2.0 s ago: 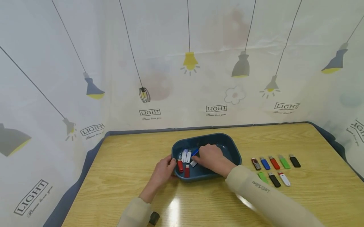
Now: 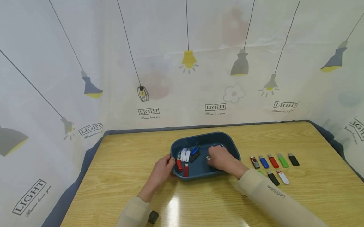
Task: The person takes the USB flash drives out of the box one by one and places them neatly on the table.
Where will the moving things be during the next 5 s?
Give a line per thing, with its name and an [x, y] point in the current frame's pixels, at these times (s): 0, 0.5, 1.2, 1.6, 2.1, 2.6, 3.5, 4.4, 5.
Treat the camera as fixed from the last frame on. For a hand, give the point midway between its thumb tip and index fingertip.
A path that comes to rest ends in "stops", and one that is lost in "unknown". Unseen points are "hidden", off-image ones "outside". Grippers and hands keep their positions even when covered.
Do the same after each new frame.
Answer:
white USB flash drive: [209, 159] [212, 152] [243, 148] [260, 151] [277, 158] [288, 166] [294, 178] stops
right hand: [210, 158] [210, 150] [238, 147] [254, 150] [272, 156] [282, 163] [285, 171] [282, 152] [246, 142]

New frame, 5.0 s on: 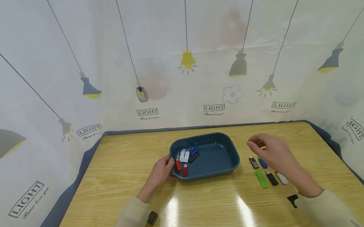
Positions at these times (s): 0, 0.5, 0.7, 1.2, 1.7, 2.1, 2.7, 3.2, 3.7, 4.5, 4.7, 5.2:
dark red USB flash drive: [185, 171] [185, 171] [185, 171] [185, 171] [185, 168] [184, 166] [183, 165] [191, 161] [199, 157] [223, 148] [232, 147] [256, 147]
right hand: [245, 142] [212, 148] [202, 152] [187, 158] [186, 166] [185, 166] [187, 165] [189, 161] [196, 157] [220, 150] [228, 149] [251, 149]

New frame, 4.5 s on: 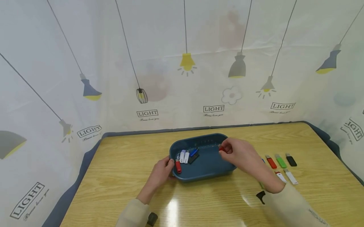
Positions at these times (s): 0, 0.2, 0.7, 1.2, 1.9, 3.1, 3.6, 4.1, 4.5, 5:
dark red USB flash drive: [222, 149] [231, 148] [255, 147] [277, 152] [298, 167] hidden [301, 176] stops
left hand: [176, 156] [176, 156] [176, 156] [176, 156] [176, 156] [176, 156] [176, 157] [175, 158] [175, 155] [169, 152]
right hand: [219, 150] [227, 149] [250, 150] [270, 154] [292, 164] unknown

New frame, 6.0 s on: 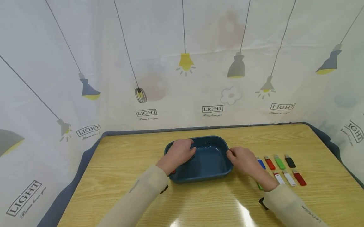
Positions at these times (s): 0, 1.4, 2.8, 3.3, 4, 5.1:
blue USB flash drive: hidden hidden hidden hidden [177, 149] [140, 159]
left hand: [195, 146] [197, 152] [194, 151] [193, 151] [181, 148] [145, 158]
right hand: [228, 154] [228, 154] [228, 154] [228, 155] [228, 155] [224, 148]

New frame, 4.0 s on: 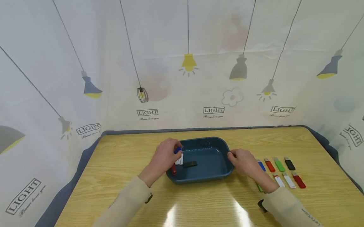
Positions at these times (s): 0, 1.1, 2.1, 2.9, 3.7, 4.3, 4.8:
blue USB flash drive: [178, 149] [141, 158] [135, 170] [136, 171] [135, 174] stops
left hand: [182, 148] [146, 157] [137, 172] [137, 172] [173, 149] [193, 154] [195, 158]
right hand: [229, 156] [225, 149] stops

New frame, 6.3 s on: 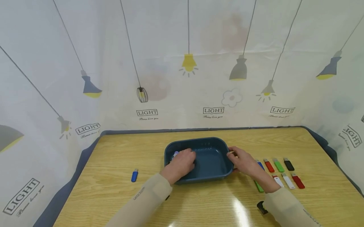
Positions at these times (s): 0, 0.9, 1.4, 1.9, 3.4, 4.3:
black USB flash drive: hidden [176, 153] [157, 151] [143, 155] [126, 170] [126, 177]
left hand: [193, 159] [179, 151] [161, 149] [147, 153] [130, 172] [132, 161]

